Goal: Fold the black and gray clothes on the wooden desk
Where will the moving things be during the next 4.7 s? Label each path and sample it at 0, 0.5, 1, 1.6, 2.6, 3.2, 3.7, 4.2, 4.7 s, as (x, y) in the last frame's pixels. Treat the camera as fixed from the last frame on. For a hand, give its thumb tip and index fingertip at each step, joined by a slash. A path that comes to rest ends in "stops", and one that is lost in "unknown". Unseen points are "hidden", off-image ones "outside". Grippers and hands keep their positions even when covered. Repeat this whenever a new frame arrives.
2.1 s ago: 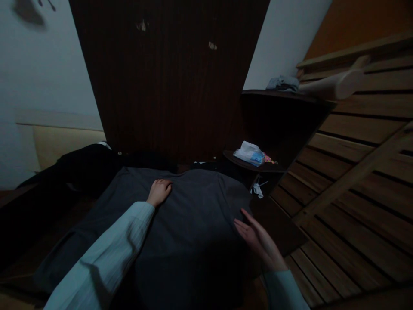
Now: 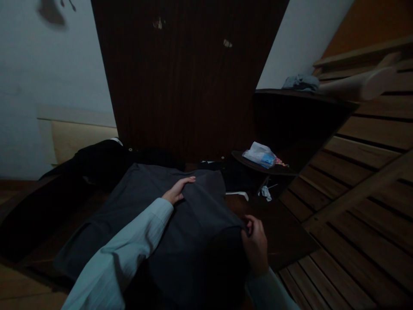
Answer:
left hand: (195, 180)/(198, 180) (200, 194)/(199, 193) (198, 194)/(196, 192) (201, 191)/(198, 192) (197, 188)/(197, 193) (197, 187)/(195, 193) (198, 186)/(194, 191) (197, 185)/(194, 190) (199, 187)/(197, 189)
right hand: (245, 229)/(244, 217) (245, 225)/(241, 215) (229, 233)/(223, 233) (225, 229)/(219, 225) (212, 170)/(207, 169) (228, 191)/(226, 198) (225, 198)/(224, 199) (223, 200)/(227, 199) (224, 196)/(222, 197)

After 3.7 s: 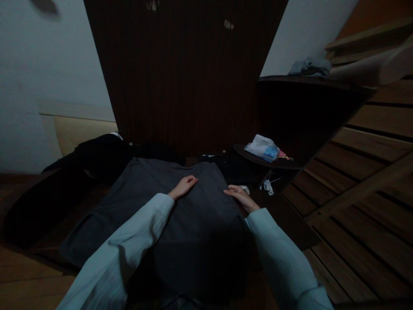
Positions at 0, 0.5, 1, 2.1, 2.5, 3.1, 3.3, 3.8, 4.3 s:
gray long-sleeved shirt: (181, 222) (180, 223) (182, 223) (182, 224) (181, 224) (176, 223) (176, 222) (174, 221) (178, 199)
left hand: (198, 180)/(194, 185) (197, 179)/(194, 184) (199, 180)/(197, 183) (196, 185)/(198, 180) (197, 186)/(198, 183) (128, 169)/(122, 168) (136, 170)/(129, 170) (131, 165)/(129, 162) (145, 149)/(133, 134)
right hand: (225, 192)/(224, 192) (223, 193)/(227, 193) (224, 190)/(222, 190) (221, 189)/(224, 191) (221, 189)/(220, 190) (225, 175)/(225, 176) (214, 176)/(219, 174) (219, 173)/(219, 169) (210, 152)/(216, 138)

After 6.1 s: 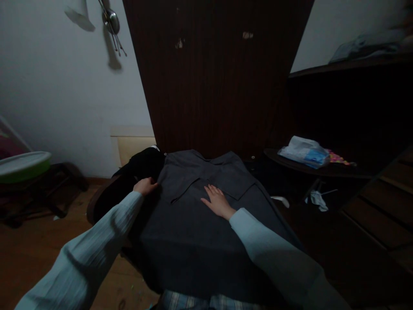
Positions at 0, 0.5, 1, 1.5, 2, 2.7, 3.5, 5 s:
gray long-sleeved shirt: (205, 215) (205, 214) (213, 218) (217, 219) stops
left hand: (158, 183)/(154, 185) (160, 189)/(153, 190) (194, 187)/(195, 183) (200, 202)/(201, 196) (178, 221)/(179, 206) (179, 265)/(183, 255) (160, 283)/(165, 271) (173, 249)/(172, 251)

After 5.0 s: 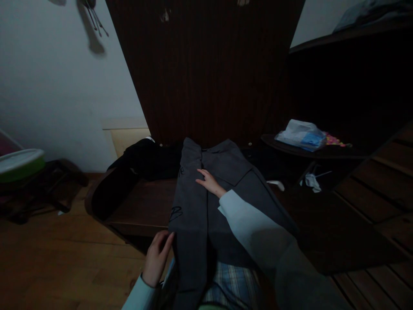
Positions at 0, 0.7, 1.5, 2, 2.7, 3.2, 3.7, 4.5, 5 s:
gray long-sleeved shirt: (215, 207) (214, 206) (213, 205) (213, 205) (213, 205) (213, 201) (212, 202) (223, 201) (224, 199)
left hand: (173, 235)/(172, 237) (179, 243)/(174, 240) (206, 220)/(208, 207) (207, 223)/(209, 209) (201, 173)/(201, 173) (203, 177)/(203, 176) (204, 177)/(202, 170) (205, 176)/(200, 169) (224, 179)/(219, 171)
right hand: (195, 181)/(194, 170) (196, 181)/(194, 168) (196, 181)/(195, 169) (196, 181)/(195, 170) (199, 171)/(197, 169) (198, 152)/(197, 152) (194, 154)/(196, 149) (234, 154)/(235, 151) (241, 162)/(244, 163)

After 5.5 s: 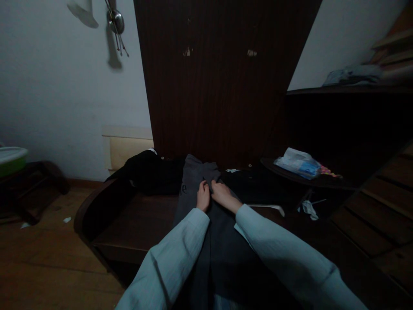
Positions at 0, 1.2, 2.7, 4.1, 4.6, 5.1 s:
left hand: (206, 186)/(207, 181) (214, 199)/(220, 187) (212, 192)/(210, 181) (216, 187)/(213, 173) stops
right hand: (216, 192)/(212, 186) (214, 173)/(207, 170) (278, 262)/(280, 260) (263, 298)/(260, 300) (220, 293)/(208, 276) (217, 298)/(204, 290)

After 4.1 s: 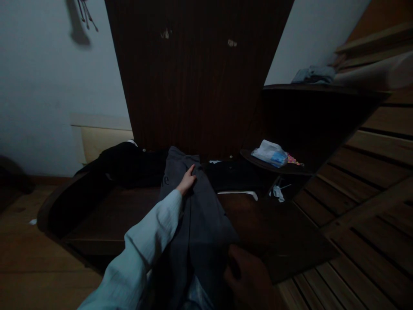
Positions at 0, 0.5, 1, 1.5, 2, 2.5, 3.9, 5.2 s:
left hand: (197, 177)/(195, 164) (196, 175)/(196, 164) (197, 176)/(196, 165) (194, 169)/(191, 162) (194, 174)/(191, 173) unknown
right hand: (232, 267)/(229, 269) (197, 269)/(186, 257) (195, 274)/(183, 269) (234, 236)/(232, 226) (224, 246)/(220, 237) (231, 240)/(225, 233) (212, 209)/(207, 204) (197, 179)/(198, 180)

